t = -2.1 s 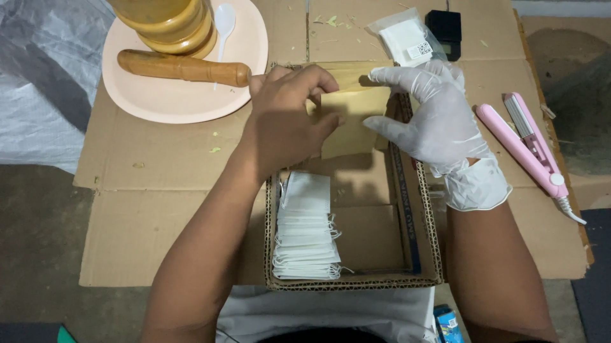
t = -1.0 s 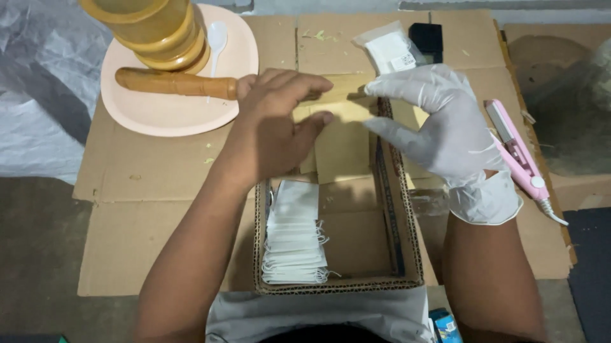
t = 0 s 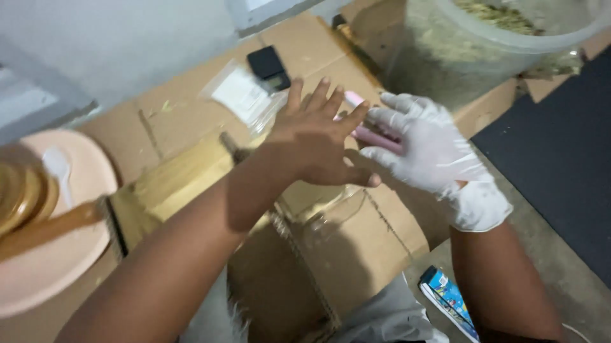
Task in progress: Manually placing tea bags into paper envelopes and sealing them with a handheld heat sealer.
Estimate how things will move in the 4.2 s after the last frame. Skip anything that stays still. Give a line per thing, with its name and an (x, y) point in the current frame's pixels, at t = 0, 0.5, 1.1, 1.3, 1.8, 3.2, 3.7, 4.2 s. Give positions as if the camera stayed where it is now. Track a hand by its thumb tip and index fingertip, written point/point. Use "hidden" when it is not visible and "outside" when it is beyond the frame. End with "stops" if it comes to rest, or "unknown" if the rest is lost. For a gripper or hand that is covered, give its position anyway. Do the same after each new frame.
pink handheld heat sealer: (377, 129) (374, 130) (373, 139) (358, 148) (238, 155) (206, 181) (205, 184) (207, 190)
brown paper envelope: (213, 225) (213, 225) (213, 225) (213, 225) (213, 225) (184, 237) (188, 237) (204, 228)
left hand: (383, 182)/(369, 102) (362, 168)/(365, 115) (343, 156)/(346, 116) (334, 167)/(333, 126) (163, 231)/(139, 192) (167, 215)/(144, 196) (181, 228)/(145, 193) (197, 216)/(192, 219)
right hand: (367, 150)/(367, 108) (377, 152)/(376, 121) (358, 173)/(358, 111) (348, 176)/(343, 121) (247, 177)/(212, 138) (211, 197)/(187, 166) (208, 195)/(192, 172) (208, 201)/(190, 176)

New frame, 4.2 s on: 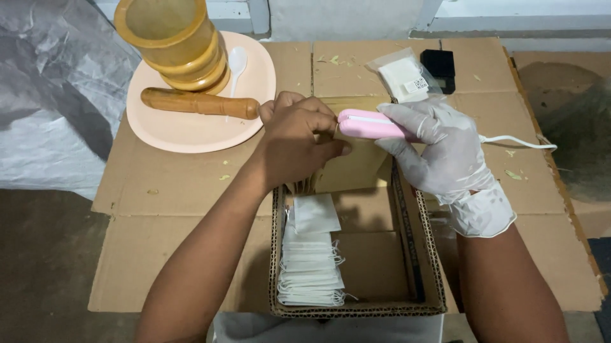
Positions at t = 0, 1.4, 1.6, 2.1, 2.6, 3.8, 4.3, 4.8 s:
pink handheld heat sealer: (387, 127) (382, 132) (381, 132) (383, 134) (382, 134) (376, 137) (377, 138) (382, 137)
left hand: (352, 148)/(343, 148) (348, 146)/(334, 151) (350, 149)/(336, 149) (350, 148)/(336, 147) (361, 162)/(346, 137) (351, 161)/(327, 154) (355, 164)/(327, 157) (344, 163)/(325, 158)
right hand: (381, 137)/(383, 108) (374, 143)/(376, 110) (373, 144)/(377, 111) (375, 142)/(377, 117) (376, 141)/(374, 122) (372, 131)/(370, 133) (373, 133)/(372, 137) (378, 135)/(384, 136)

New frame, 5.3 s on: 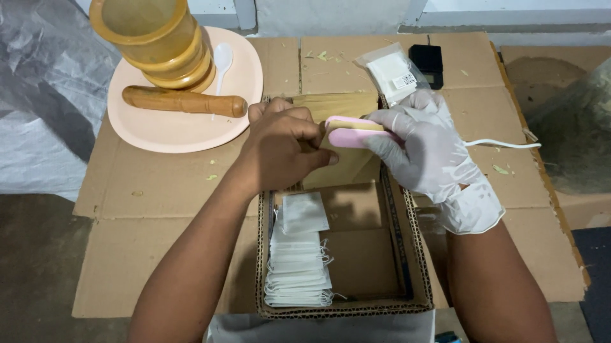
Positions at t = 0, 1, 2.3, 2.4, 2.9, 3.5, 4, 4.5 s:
pink handheld heat sealer: (372, 133) (367, 140) (366, 143) stops
left hand: (331, 157)/(311, 158) (340, 174)/(313, 158) (339, 169)/(312, 160) stops
right hand: (365, 138)/(370, 124) (359, 142)/(363, 131) (357, 151)/(362, 124) (357, 150)/(360, 125) (356, 149)/(360, 127) (358, 154)/(361, 125) (356, 154)/(359, 131) (357, 143)/(356, 136)

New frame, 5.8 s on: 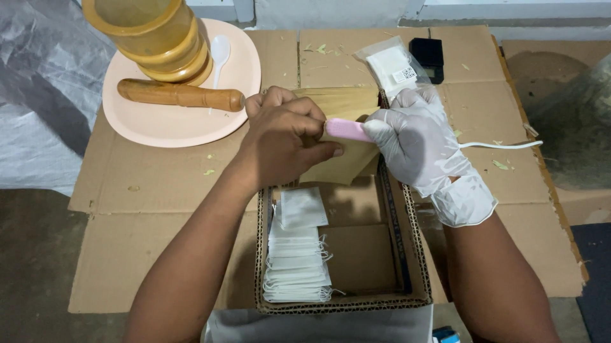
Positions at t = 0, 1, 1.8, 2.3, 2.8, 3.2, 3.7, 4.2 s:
left hand: (344, 154)/(308, 155) (343, 153)/(322, 150) (345, 157)/(308, 158) (344, 157)/(318, 155) (344, 158)/(320, 158) (337, 157)/(309, 160) stops
right hand: (374, 123)/(379, 141) (371, 115)/(390, 147) (368, 110)/(394, 146) (368, 110)/(389, 146) (368, 111)/(373, 122) (369, 111)/(360, 122) stops

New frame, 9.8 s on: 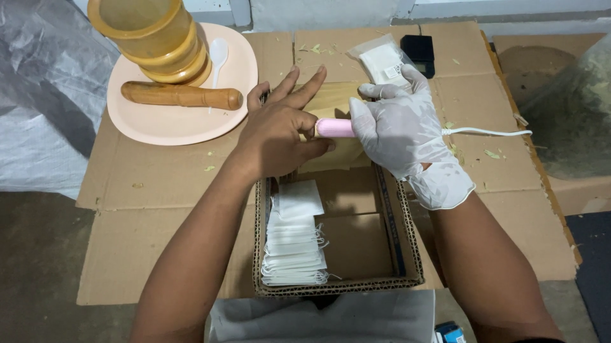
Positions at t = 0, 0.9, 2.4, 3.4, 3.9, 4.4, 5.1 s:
pink handheld heat sealer: (348, 128) (374, 97) (386, 100) (389, 95) (444, 96) (502, 117) (504, 131)
left hand: (334, 149)/(310, 157) (329, 139)/(299, 159) (327, 142)/(311, 140) (312, 126)/(316, 78) (413, 104)/(433, 67) (483, 109)/(504, 85) (469, 130)/(489, 104)
right hand: (354, 106)/(352, 112) (391, 80)/(399, 113) (345, 117)/(360, 77) (357, 125)/(363, 63) (425, 129)/(444, 58) (483, 137)/(510, 115) (483, 134)/(510, 118)

